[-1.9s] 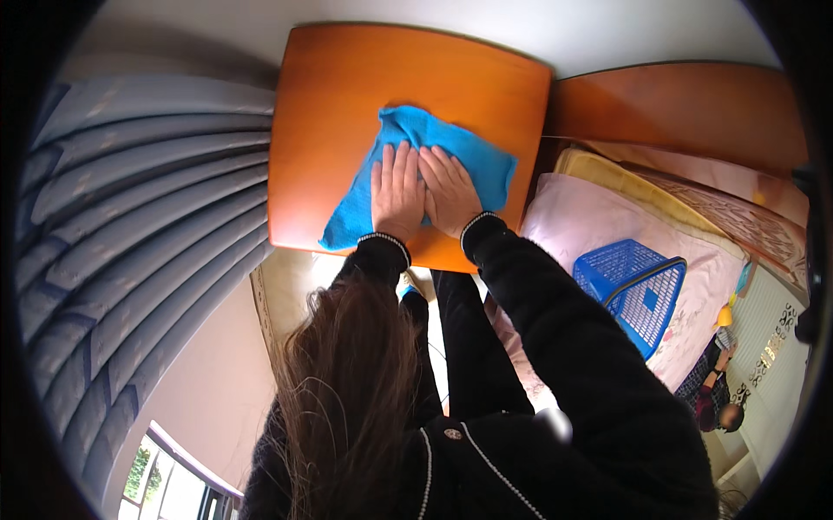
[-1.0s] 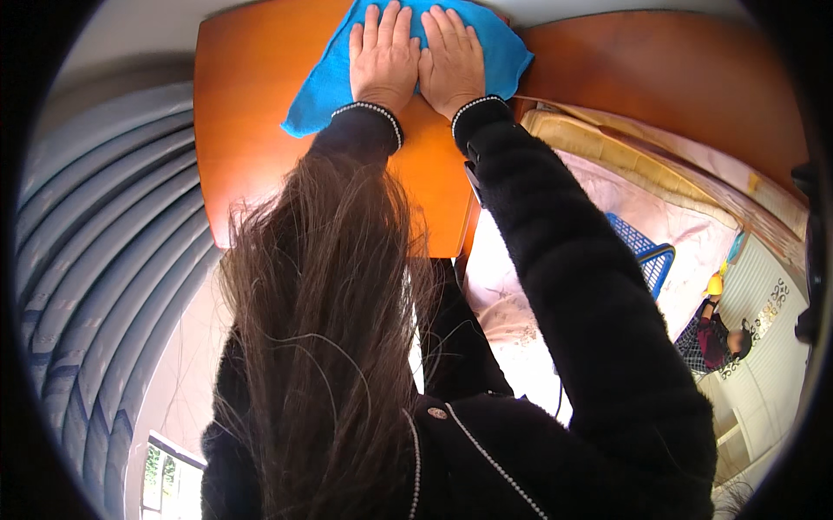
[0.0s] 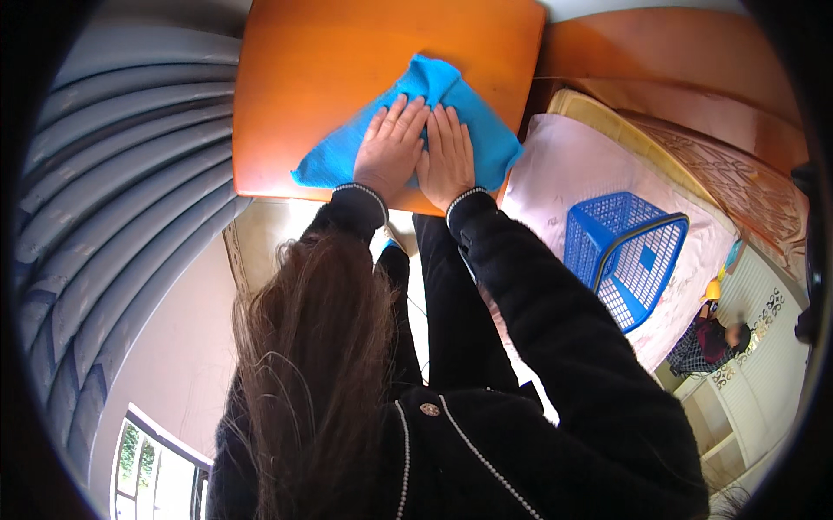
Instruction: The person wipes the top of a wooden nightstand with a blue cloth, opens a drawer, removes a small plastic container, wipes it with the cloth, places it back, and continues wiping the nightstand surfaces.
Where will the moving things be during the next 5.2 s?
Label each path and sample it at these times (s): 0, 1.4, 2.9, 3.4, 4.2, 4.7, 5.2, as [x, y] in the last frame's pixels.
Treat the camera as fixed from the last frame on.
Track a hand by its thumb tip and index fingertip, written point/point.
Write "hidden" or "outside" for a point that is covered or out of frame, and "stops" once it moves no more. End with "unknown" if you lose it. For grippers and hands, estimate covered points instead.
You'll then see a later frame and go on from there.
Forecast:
blue cloth: [419, 133] [382, 36] [310, 56] [358, 144] [298, 25] [334, 39] [403, 161]
left hand: [420, 142]/[425, 110] [390, 36]/[382, 10] [312, 59]/[295, 37] [363, 156]/[350, 125] [301, 25]/outside [330, 29]/[313, 6] [407, 176]/[409, 142]
right hand: [421, 150]/[430, 115] [395, 46]/[398, 13] [318, 63]/[308, 33] [364, 165]/[362, 132] [304, 30]/[295, 2] [338, 35]/[331, 4] [404, 179]/[416, 146]

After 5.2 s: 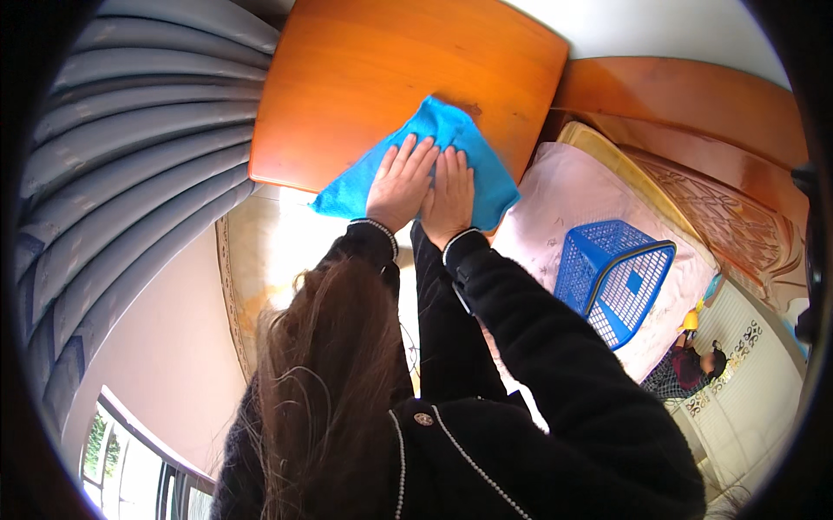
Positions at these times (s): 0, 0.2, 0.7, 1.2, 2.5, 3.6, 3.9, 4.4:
blue cloth: [427, 166] [416, 163] [468, 64] [482, 92] [313, 118] [308, 112] [331, 28] [327, 24]
left hand: [428, 181]/[436, 149] [412, 179]/[416, 147] [476, 63]/[477, 36] [503, 100]/[504, 73] [294, 141]/[263, 140] [281, 149]/[270, 149] [321, 39]/[306, 40] [324, 36]/[304, 39]
right hand: [425, 184]/[441, 154] [412, 185]/[423, 152] [478, 72]/[482, 42] [502, 104]/[512, 76] [307, 142]/[282, 120] [294, 149]/[271, 134] [323, 37]/[302, 26] [328, 26]/[309, 10]

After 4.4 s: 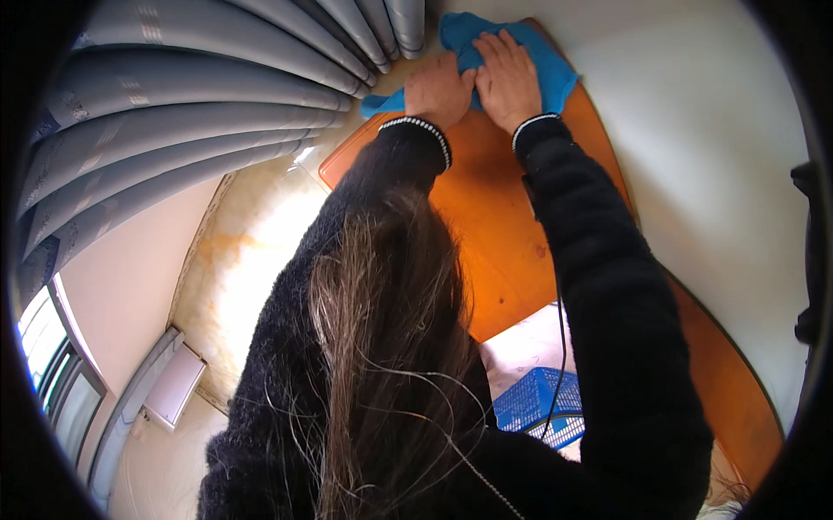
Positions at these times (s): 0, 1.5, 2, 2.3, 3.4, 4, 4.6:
blue cloth: [482, 65] [428, 79] [533, 223] [504, 176] [498, 138] [500, 147] [583, 82]
left hand: [471, 73]/[451, 59] [395, 75]/[386, 72] [509, 222]/[503, 217] [481, 176]/[471, 166] [505, 160]/[510, 130] [503, 156]/[499, 125] [578, 97]/[584, 71]
right hand: [482, 68]/[478, 41] [405, 106]/[398, 71] [511, 240]/[518, 212] [479, 195]/[483, 165] [486, 173]/[506, 145] [501, 174]/[507, 149] [565, 99]/[586, 81]

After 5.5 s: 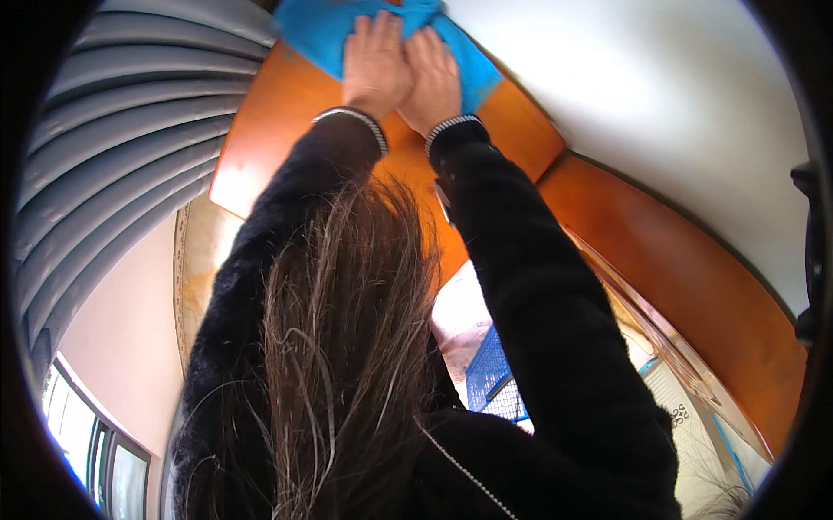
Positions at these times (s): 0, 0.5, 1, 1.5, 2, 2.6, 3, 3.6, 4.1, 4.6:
blue cloth: [391, 45] [500, 106] [307, 94] [398, 126] [376, 252] [356, 167] [313, 188] [289, 209] [253, 186] [278, 200]
left hand: [402, 54]/[397, 21] [505, 130]/[515, 105] [304, 112]/[295, 77] [408, 149]/[397, 107] [381, 269]/[389, 240] [377, 193]/[369, 159] [333, 215]/[320, 183] [302, 232]/[286, 202] [261, 198]/[230, 191] [288, 219]/[280, 196]
right hand: [387, 76]/[408, 41] [470, 127]/[502, 110] [308, 119]/[308, 84] [405, 156]/[407, 125] [371, 270]/[389, 246] [362, 205]/[380, 178] [328, 222]/[338, 194] [311, 235]/[303, 200] [267, 209]/[248, 178] [292, 225]/[264, 208]

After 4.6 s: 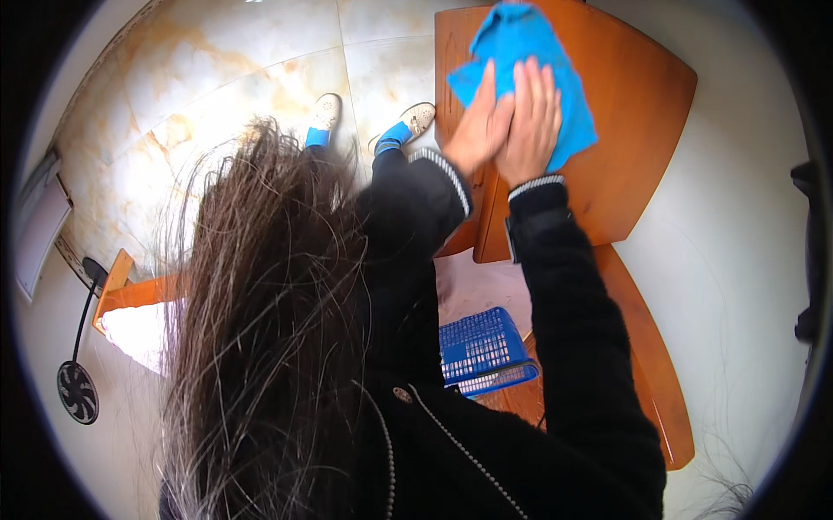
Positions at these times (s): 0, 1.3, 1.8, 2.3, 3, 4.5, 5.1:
blue cloth: [523, 81] [498, 190] [520, 58] [481, 185] [471, 162] [558, 107] [557, 108]
left hand: [512, 102]/[493, 66] [423, 153]/[435, 142] [419, 132]/[429, 121] [421, 129]/[433, 113] [418, 125]/[427, 111] [501, 105]/[499, 121] [465, 97]/[464, 121]
right hand: [501, 107]/[518, 71] [488, 216]/[488, 194] [516, 85]/[510, 53] [486, 150]/[475, 141] [476, 123]/[470, 118] [558, 138]/[565, 144] [560, 137]/[568, 143]

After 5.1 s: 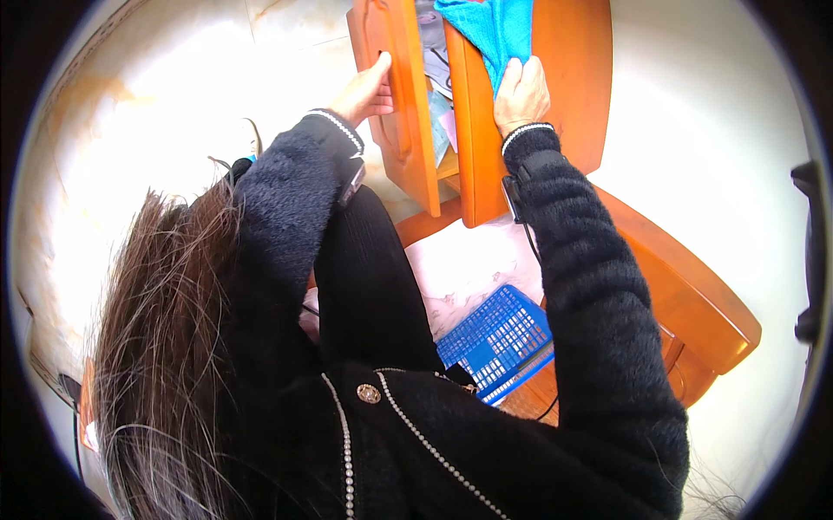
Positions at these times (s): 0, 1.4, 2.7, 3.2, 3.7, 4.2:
blue cloth: [497, 32] [459, 35] [372, 144] [249, 78] [246, 88] [250, 96]
wooden drawer: [406, 94] [364, 85] stops
left hand: [389, 52]/[393, 84] [271, 89]/[281, 86] [279, 67]/[295, 56] [238, 66]/[244, 50] [239, 79]/[244, 62] [239, 88]/[240, 71]
right hand: [511, 60]/[520, 68] [451, 93]/[463, 91] [395, 135]/[387, 95] [366, 35]/[371, 13] [400, 43]/[393, 51] [377, 27]/[383, 34]

